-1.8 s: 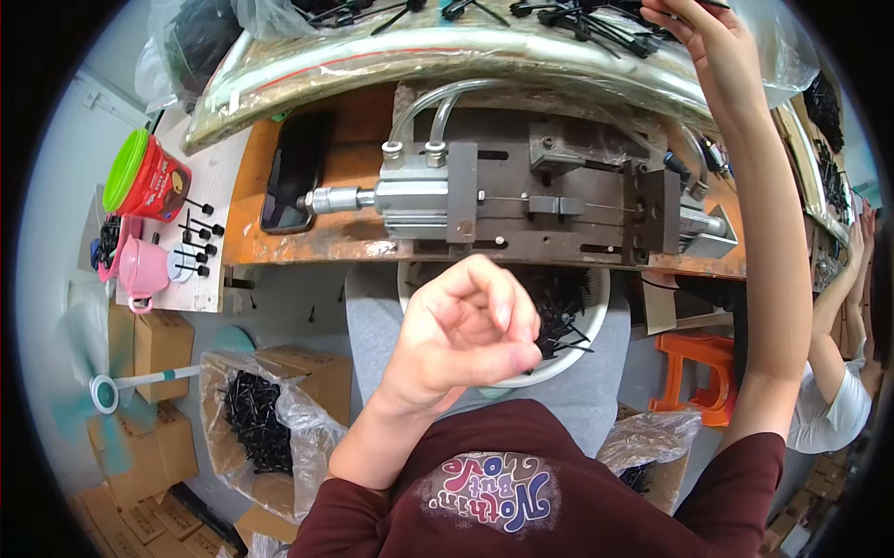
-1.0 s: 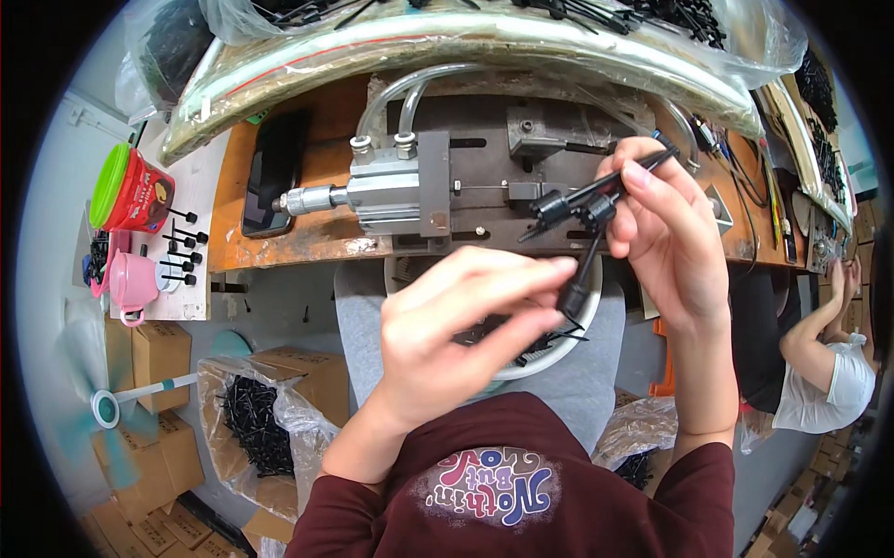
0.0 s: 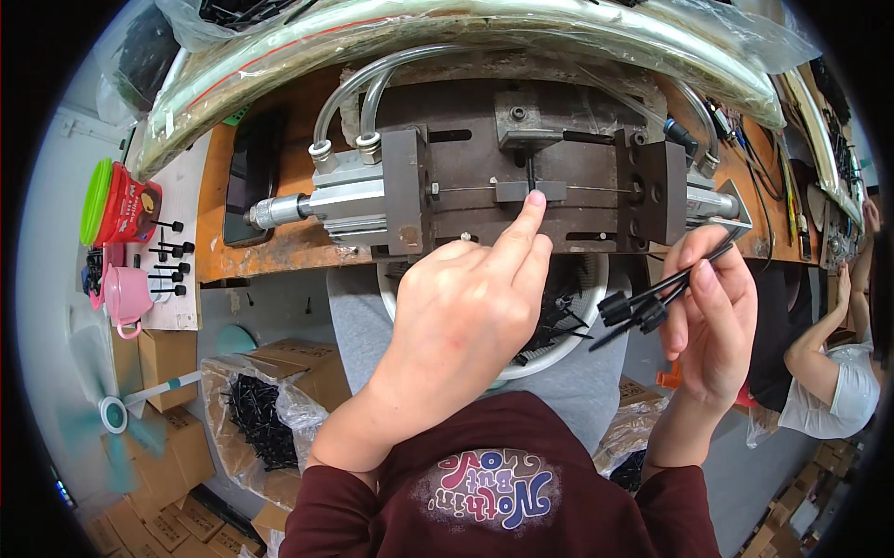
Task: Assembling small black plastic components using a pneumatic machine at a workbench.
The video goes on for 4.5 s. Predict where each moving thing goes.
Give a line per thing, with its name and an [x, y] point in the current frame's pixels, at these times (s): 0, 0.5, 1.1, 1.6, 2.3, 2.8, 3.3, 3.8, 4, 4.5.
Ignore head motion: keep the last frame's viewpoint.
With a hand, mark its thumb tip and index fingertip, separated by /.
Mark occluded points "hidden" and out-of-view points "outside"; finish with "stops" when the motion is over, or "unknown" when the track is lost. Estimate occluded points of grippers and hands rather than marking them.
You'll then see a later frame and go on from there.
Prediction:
bunch of black plastic wands: [659, 293] [638, 311] [646, 330] [624, 316] hidden hidden hidden hidden hidden hidden
black plastic wand: [532, 186] [533, 215] hidden hidden hidden hidden hidden hidden hidden hidden
black plastic wand: hidden hidden [532, 182] [532, 211] hidden hidden hidden hidden hidden hidden
black plastic wand: hidden hidden hidden hidden [707, 290] [544, 204] [533, 186] hidden hidden hidden
left hand: [528, 279]/[531, 248] [565, 383]/[603, 340] [528, 278]/[536, 247] [564, 388]/[603, 359] [522, 282]/[532, 248] [511, 378]/[523, 354] [519, 401]/[533, 357] [518, 406]/[525, 363] stops
right hand: [700, 264]/[682, 253] [647, 287]/[631, 276] [667, 290]/[656, 293] [606, 306]/[606, 305] [718, 318]/[718, 240] [553, 294]/[546, 261] [546, 282]/[537, 252] outside outside [616, 3]/outside

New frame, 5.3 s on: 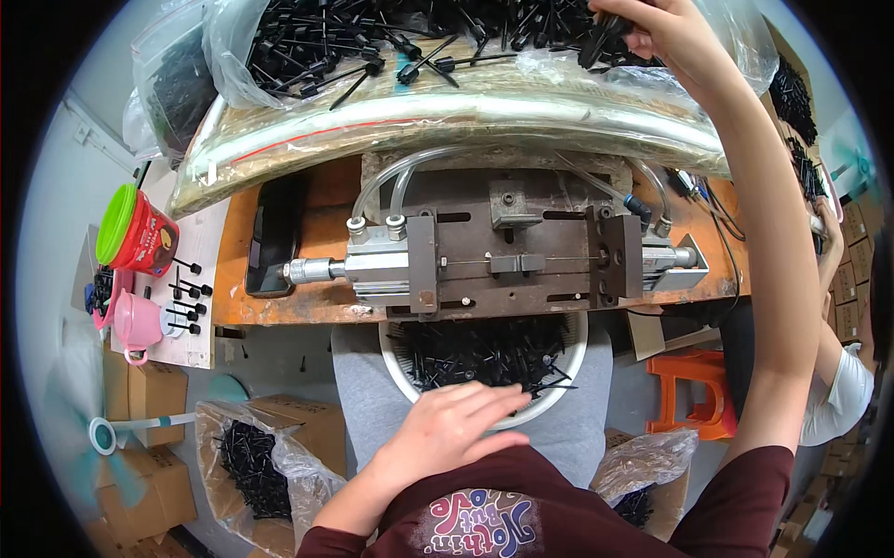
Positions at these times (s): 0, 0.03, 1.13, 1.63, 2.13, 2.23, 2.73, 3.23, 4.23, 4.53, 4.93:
bunch of black plastic wands: [606, 36] [604, 36] [653, 312] [632, 313] [605, 344] [601, 344] [678, 324] [647, 332] [632, 339] [628, 348] [612, 353]
black plastic wand: hidden hidden hidden hidden [580, 404] [572, 407] [522, 254] hidden hidden hidden hidden
black plastic wand: hidden hidden hidden hidden hidden hidden hidden hidden [519, 256] [519, 250] [519, 286]
left hand: [520, 438]/[522, 397] [520, 431]/[522, 389] [520, 340]/[521, 317] [543, 361]/[542, 323] [575, 441]/[574, 380] [560, 437]/[568, 385] [506, 334]/[518, 313] [506, 335]/[523, 291] [517, 327]/[515, 317] [515, 320]/[515, 308] [549, 424]/[568, 387]
right hand: outside/[611, 14] outside/[613, 10] [676, 278]/[652, 288] [640, 284]/[621, 292] [557, 348]/[569, 328] [555, 345]/[563, 329] [716, 341]/[682, 314] [709, 306]/[678, 330] [680, 313]/[632, 328] [668, 313]/[638, 323] [642, 301]/[602, 312]

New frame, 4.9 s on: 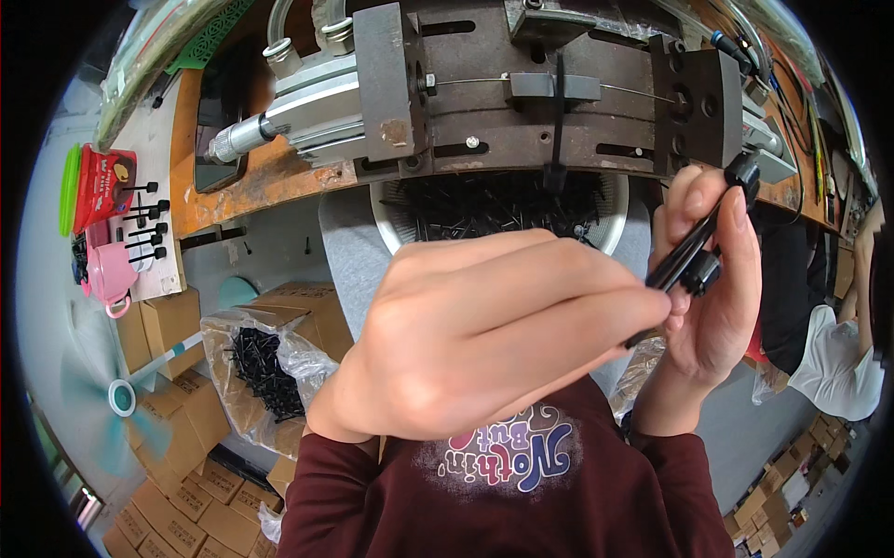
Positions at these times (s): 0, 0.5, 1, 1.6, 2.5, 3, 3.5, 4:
bunch of black plastic wands: [696, 251] [783, 222] [767, 249] [716, 244] hidden hidden hidden hidden
black plastic wand: hidden [563, 138] [557, 71] hidden hidden hidden hidden hidden
black plastic wand: hidden hidden hidden [611, 116] [560, 92] hidden hidden hidden
black plastic wand: hidden hidden hidden hidden [714, 198] [573, 135] [566, 150] [542, 174]
left hand: [599, 351]/[640, 302] [537, 227]/[537, 202] [558, 184]/[547, 164] [568, 236]/[583, 197] [556, 215]/[559, 192] [502, 333]/[500, 311] [486, 312]/[484, 292] [491, 277]/[491, 247]
right hand: [744, 184]/[687, 185] [802, 217]/[783, 170] [741, 223]/[751, 189] [676, 183]/[706, 143] [774, 248]/[738, 208] [566, 199]/[573, 162] [552, 169]/[548, 124] [562, 281]/[558, 272]

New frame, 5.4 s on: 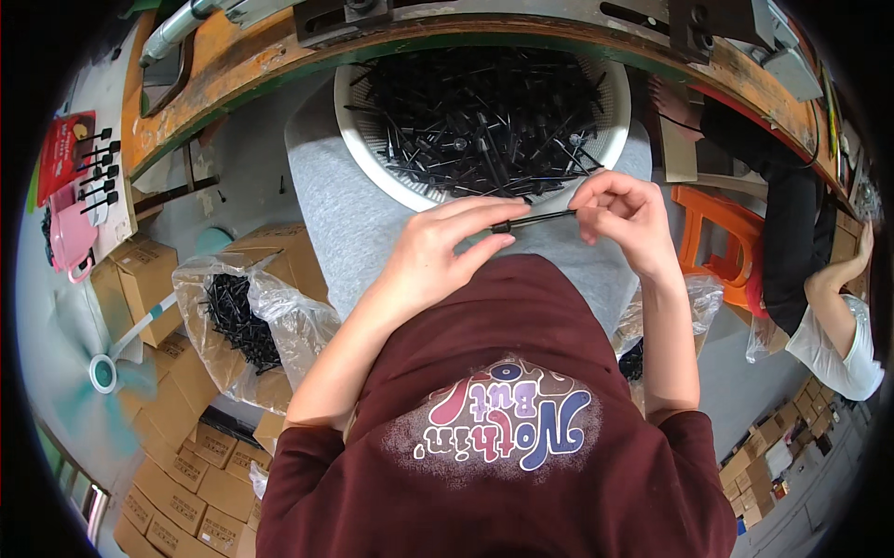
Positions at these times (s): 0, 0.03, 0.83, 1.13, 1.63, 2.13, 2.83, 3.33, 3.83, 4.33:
black plastic wand: [531, 220] [532, 221] [404, 192] hidden hidden hidden [467, 206] [442, 199] [448, 208] [504, 273]
left hand: [504, 242]/[516, 206] [507, 246]/[519, 211] [434, 220]/[434, 209] [457, 217]/[453, 201] [476, 215]/[469, 197] [480, 216]/[474, 195] [470, 207]/[469, 188] [454, 195]/[453, 180] [464, 191]/[462, 179] [531, 252]/[526, 261]
right hand: [580, 211]/[569, 200] [583, 211]/[573, 203] [547, 211]/[548, 191] [537, 207]/[536, 190] [538, 184]/[527, 175] [533, 194]/[533, 185] [536, 206]/[540, 187] [531, 186]/[543, 165] [552, 153]/[552, 144] [596, 209]/[594, 197]

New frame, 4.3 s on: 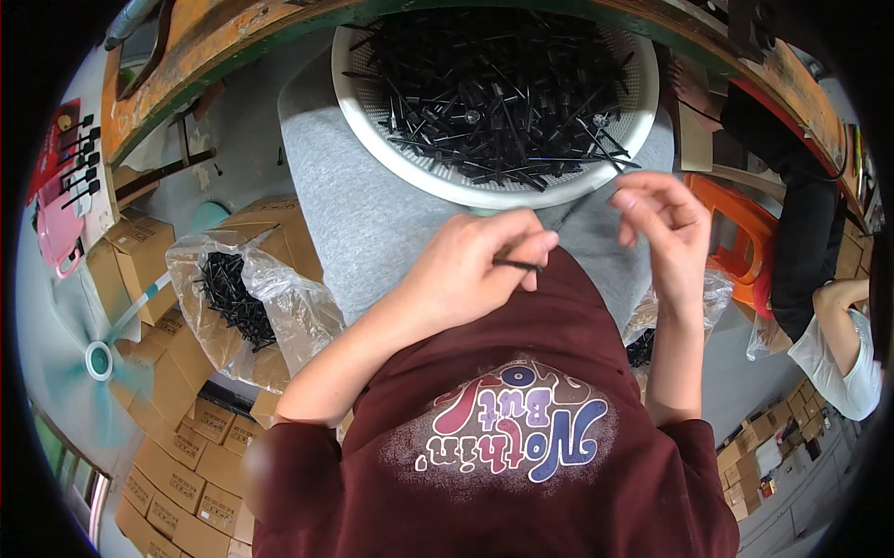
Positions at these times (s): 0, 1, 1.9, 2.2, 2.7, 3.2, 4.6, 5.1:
black plastic wand: [515, 264] [441, 194] [446, 190] [448, 195] [448, 192] [489, 249] [483, 307] [484, 311]
black plastic wand: hidden hidden hidden hidden [591, 187] [557, 226] [573, 240] [573, 245]
left hand: [547, 243]/[540, 251] [486, 181]/[502, 180] [494, 197]/[488, 192] [497, 202]/[491, 194] [495, 201]/[489, 176] [530, 247]/[539, 216] [536, 263]/[521, 301] [536, 268]/[521, 303]
right hand: [619, 199]/[617, 185] [621, 181]/[630, 173] [594, 167]/[594, 167] [595, 163]/[594, 162] [611, 196]/[618, 185] [605, 234]/[614, 222] [628, 196]/[611, 179] [617, 207]/[616, 194]

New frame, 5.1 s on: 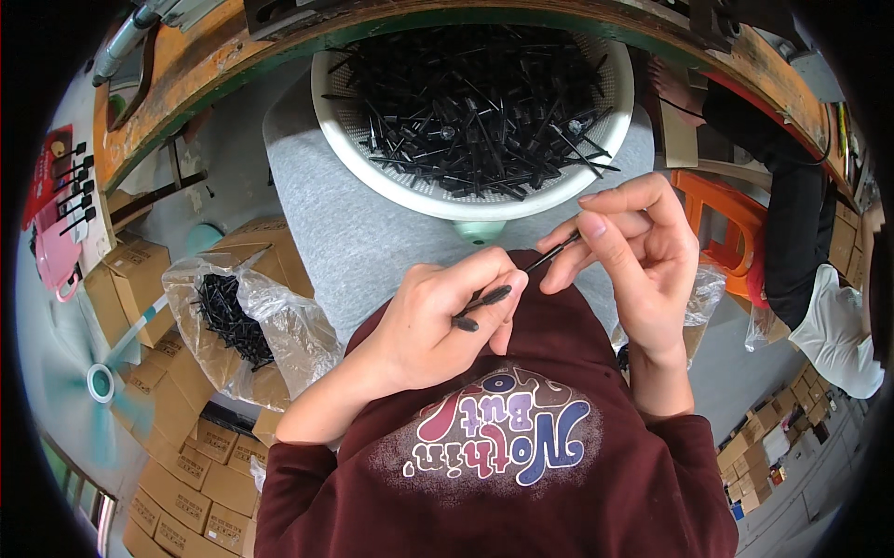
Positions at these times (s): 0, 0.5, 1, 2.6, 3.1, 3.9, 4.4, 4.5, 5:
black plastic wand: [465, 322] [465, 315] [436, 244] hidden hidden hidden hidden hidden hidden
left hand: [513, 278]/[501, 313] [523, 275]/[507, 317] [493, 233]/[534, 273] [563, 59]/[574, 2] [542, 32]/outside unknown
right hand: [589, 213]/[588, 200] [591, 219]/[573, 194] [556, 256]/[554, 246] unknown

